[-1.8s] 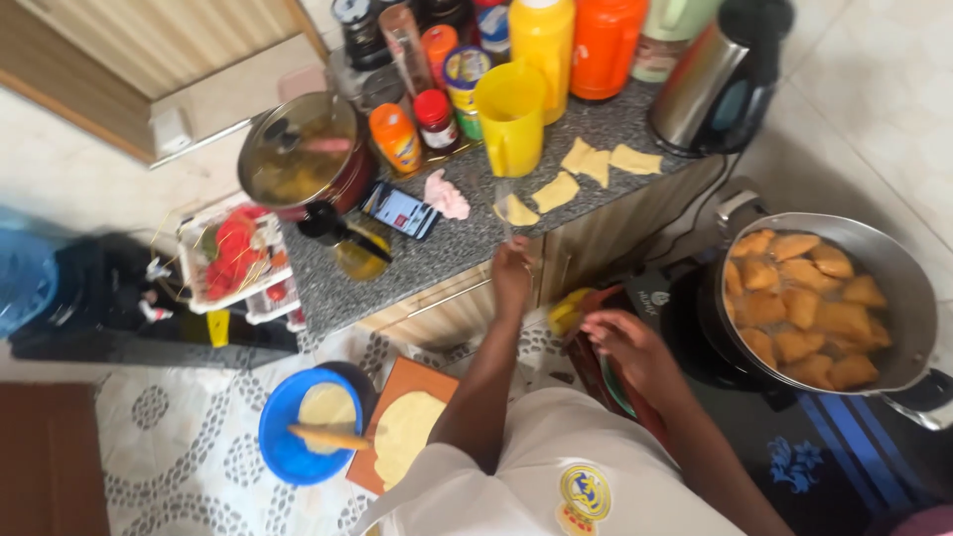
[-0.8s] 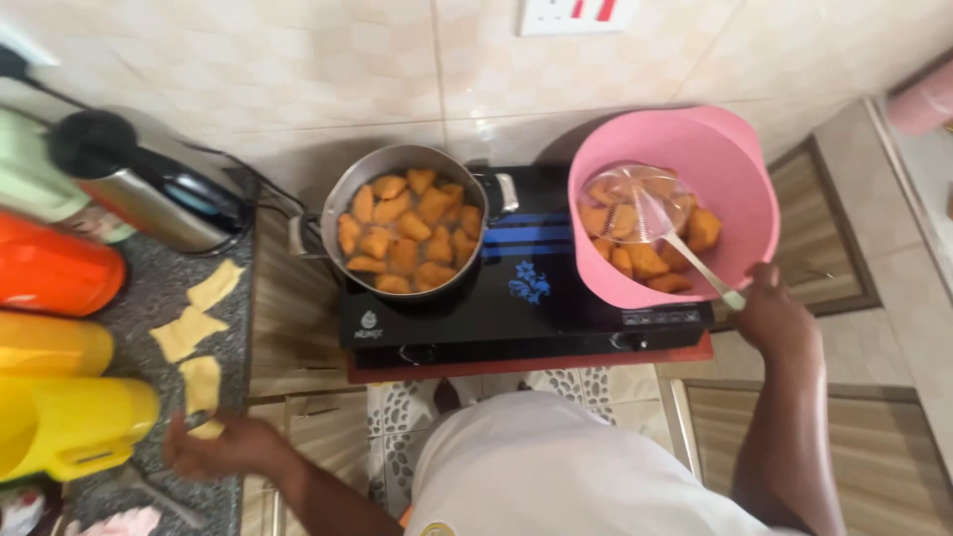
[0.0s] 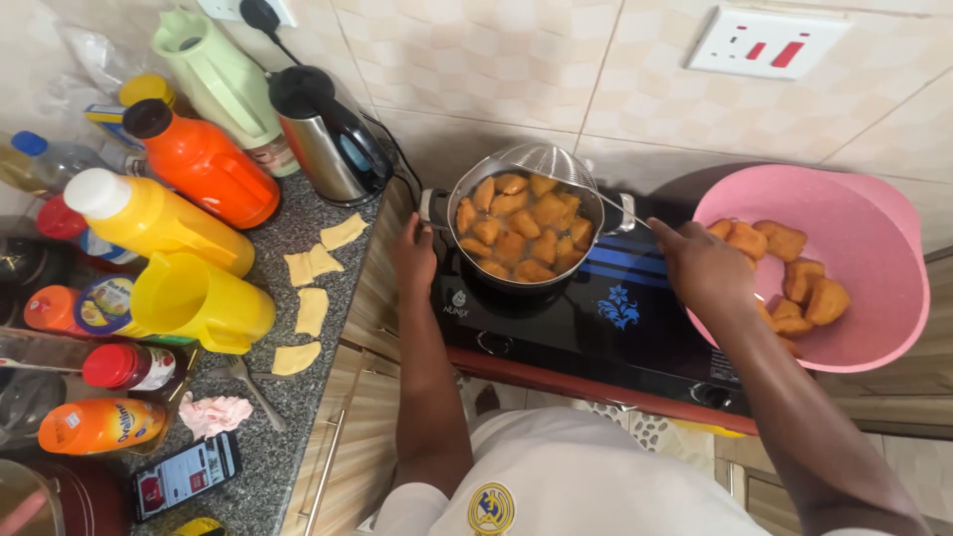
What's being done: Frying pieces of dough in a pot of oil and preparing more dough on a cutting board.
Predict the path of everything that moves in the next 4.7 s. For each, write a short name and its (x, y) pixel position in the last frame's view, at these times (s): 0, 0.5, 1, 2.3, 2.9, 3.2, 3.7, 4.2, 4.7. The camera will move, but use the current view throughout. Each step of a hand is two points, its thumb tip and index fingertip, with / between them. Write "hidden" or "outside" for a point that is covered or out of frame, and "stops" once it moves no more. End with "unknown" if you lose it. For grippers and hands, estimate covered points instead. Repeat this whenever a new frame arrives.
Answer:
wire skimmer with pale green handle: (590, 189) (584, 185) (583, 210) (549, 244) (567, 253) (575, 251) (573, 254) (687, 253) (883, 313)
large scoop of fried dough pieces: (524, 217) (524, 217) (512, 214) (498, 207) (523, 208) (540, 207) (534, 207) (647, 185) (796, 263)
left hand: (426, 227)/(416, 214) (424, 226)/(416, 212) (425, 224)/(418, 210) (347, 346)/(339, 330) (367, 306)/(360, 291) (394, 259)/(383, 245) (414, 236)/(400, 223) (421, 227)/(406, 215) (425, 230)/(414, 218)
right hand: (667, 248)/(653, 231) (663, 233)/(646, 216) (648, 239)/(641, 240) (589, 280)/(583, 284) (604, 306)/(596, 305) (607, 306)/(599, 305) (602, 311)/(593, 306) (707, 354)/(695, 335) (887, 407)/(887, 404)

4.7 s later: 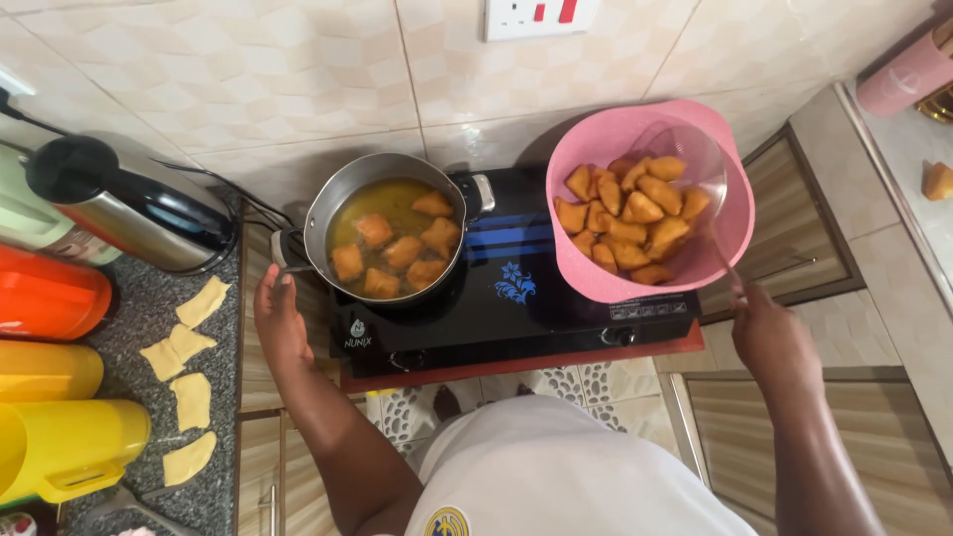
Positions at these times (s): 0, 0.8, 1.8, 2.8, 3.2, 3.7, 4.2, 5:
wire skimmer with pale green handle: (709, 231) (701, 221) (724, 210) (709, 187) (443, 180) (449, 186) (450, 225) (427, 245)
small scoop of fried dough pieces: (396, 249) (396, 249) (396, 249) (396, 249) (396, 249) (396, 249) (371, 256) (357, 247)
left hand: (285, 278)/(274, 266) (281, 287)/(271, 275) (277, 287)/(269, 276) (250, 320)/(241, 311) (298, 304)/(280, 282) (318, 292)/(294, 273) (305, 293)/(282, 274) (281, 303)/(256, 286)
right hand: (742, 306)/(743, 301) (739, 309)/(733, 289) (774, 299)/(770, 282) (751, 290)/(751, 272) (561, 226)/(525, 195) (523, 200)/(523, 196) (521, 234)/(518, 228) (491, 254)/(490, 265)

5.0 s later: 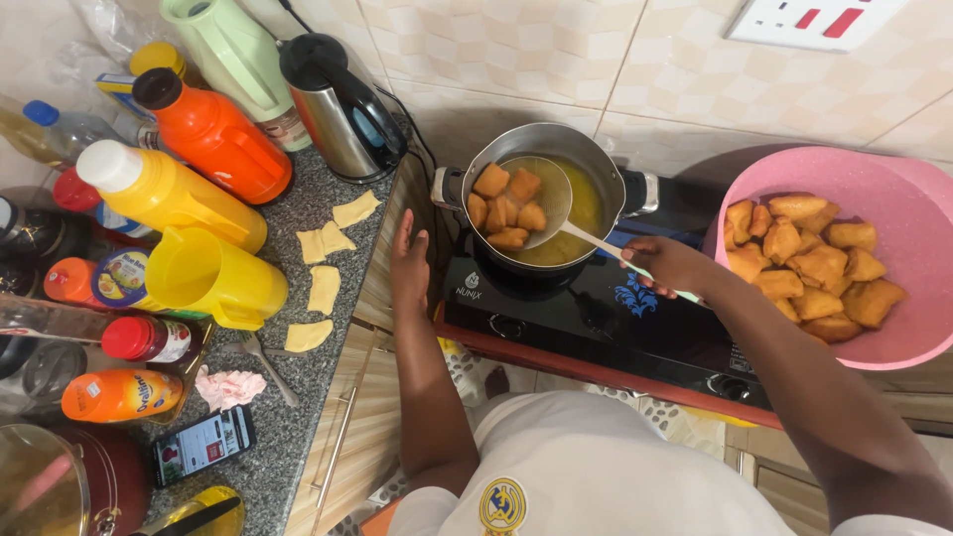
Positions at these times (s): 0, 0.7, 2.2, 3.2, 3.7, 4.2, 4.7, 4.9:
wire skimmer with pale green handle: (567, 226) (583, 237) (590, 230) outside outside outside outside outside
small scoop of fried dough pieces: (506, 205) (525, 191) (552, 180) (769, 230) stops
left hand: (422, 233)/(405, 211) (413, 235)/(396, 212) (408, 242)/(392, 220) (443, 256)/(433, 236) (474, 266)/(464, 246) (501, 287)/(490, 266) (461, 304)/(449, 286) (444, 307)/(434, 289)
right hand: (630, 256)/(622, 266) (632, 290)/(627, 287) (627, 299)/(617, 295) (918, 412)/(896, 407) outside outside outside outside

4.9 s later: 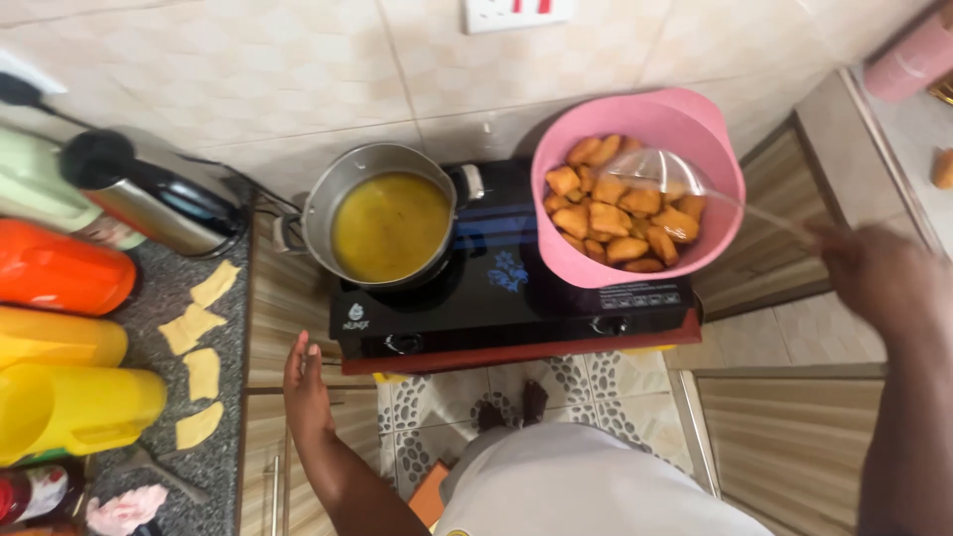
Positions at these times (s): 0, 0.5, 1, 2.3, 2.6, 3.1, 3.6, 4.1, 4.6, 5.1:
wire skimmer with pale green handle: (706, 192) (654, 187) (575, 201) stops
curved raw dough piece: (198, 426) (198, 426) (198, 426) (203, 424) (206, 415) (351, 261) (373, 240) stops
left hand: (313, 349)/(304, 334) (288, 388)/(281, 375) (281, 423)/(264, 424) (193, 432)/(179, 429) (177, 438)/(149, 433) (211, 379)/(191, 384) (223, 375)/(202, 391) (222, 374)/(209, 385) (198, 370)/(201, 369) (194, 394)/(196, 394)
right hand: (820, 247)/(815, 230) (753, 235)/(743, 211) unknown

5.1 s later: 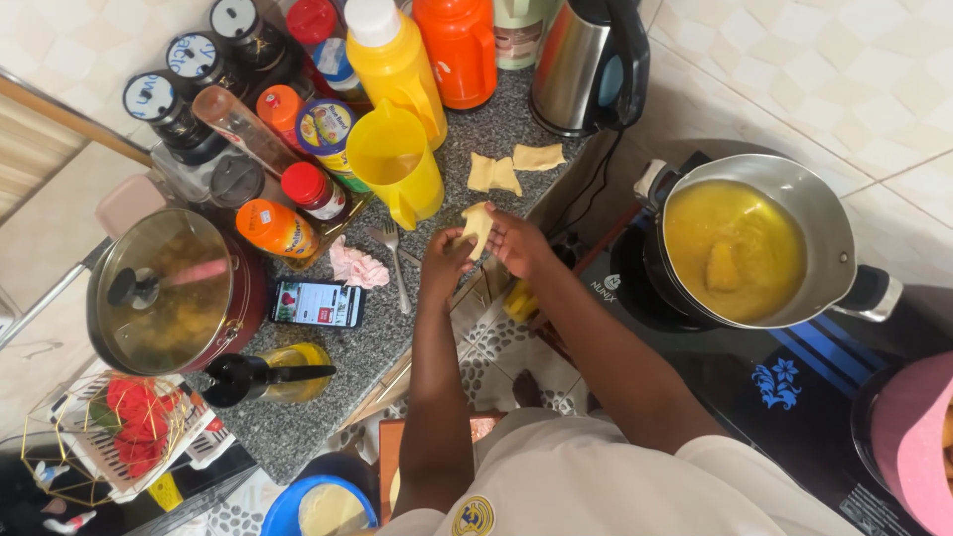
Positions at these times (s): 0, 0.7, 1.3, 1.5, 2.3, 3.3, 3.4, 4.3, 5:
oblong raw dough piece: (476, 228) (662, 235) (773, 306) (747, 288) (747, 288) (747, 288) (747, 288) hidden hidden
squarish raw dough piece: (505, 176) (505, 176) (505, 176) (505, 176) (505, 176) (505, 176) (505, 176) (755, 199) (803, 236)
small raw dough piece: (481, 171) (481, 171) (481, 171) (481, 171) (481, 171) (484, 155) (484, 155) (523, 176) (523, 176)
left hand: (475, 236)/(466, 232) (661, 246)/(659, 220) (586, 208)/(581, 189) (545, 205)/(542, 191) (482, 164)/(467, 159) (477, 159)/(469, 136) (478, 163)/(467, 140) (518, 159)/(515, 146) (527, 157)/(515, 143)
right hand: (488, 207)/(488, 214) (667, 247)/(667, 213) (791, 311)/(769, 299) (817, 312)/(794, 302) (568, 330)/(564, 327) (548, 290)/(535, 280) (539, 249)/(532, 231) (759, 204)/(752, 189) (890, 245)/(902, 232)

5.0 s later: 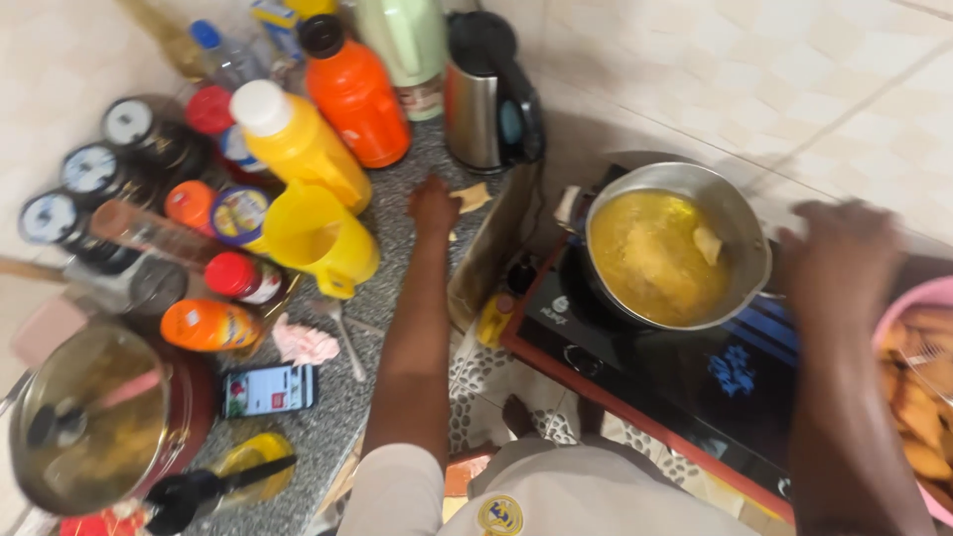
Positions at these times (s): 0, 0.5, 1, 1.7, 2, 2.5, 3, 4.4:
rectangular raw dough piece: (471, 197) (475, 200) (485, 223) (654, 278) (646, 301) hidden hidden hidden
small raw dough piece: (444, 231) (444, 231) (444, 231) (444, 231) (444, 231) (444, 231) (445, 227) (640, 292)
left hand: (458, 200)/(444, 189) (467, 195)/(462, 193) (487, 219)/(486, 211) (628, 270)/(646, 259) (623, 286)/(637, 286) (412, 219)/(414, 212) (433, 212)/(430, 199) (527, 342)/(517, 320)
right hand: (790, 232)/(797, 219) (787, 289)/(792, 277) (551, 274)/(545, 232) (679, 294)/(671, 272) (668, 309)/(662, 307) (781, 360)/(767, 342) (701, 412)/(695, 391) (627, 275)/(632, 263)

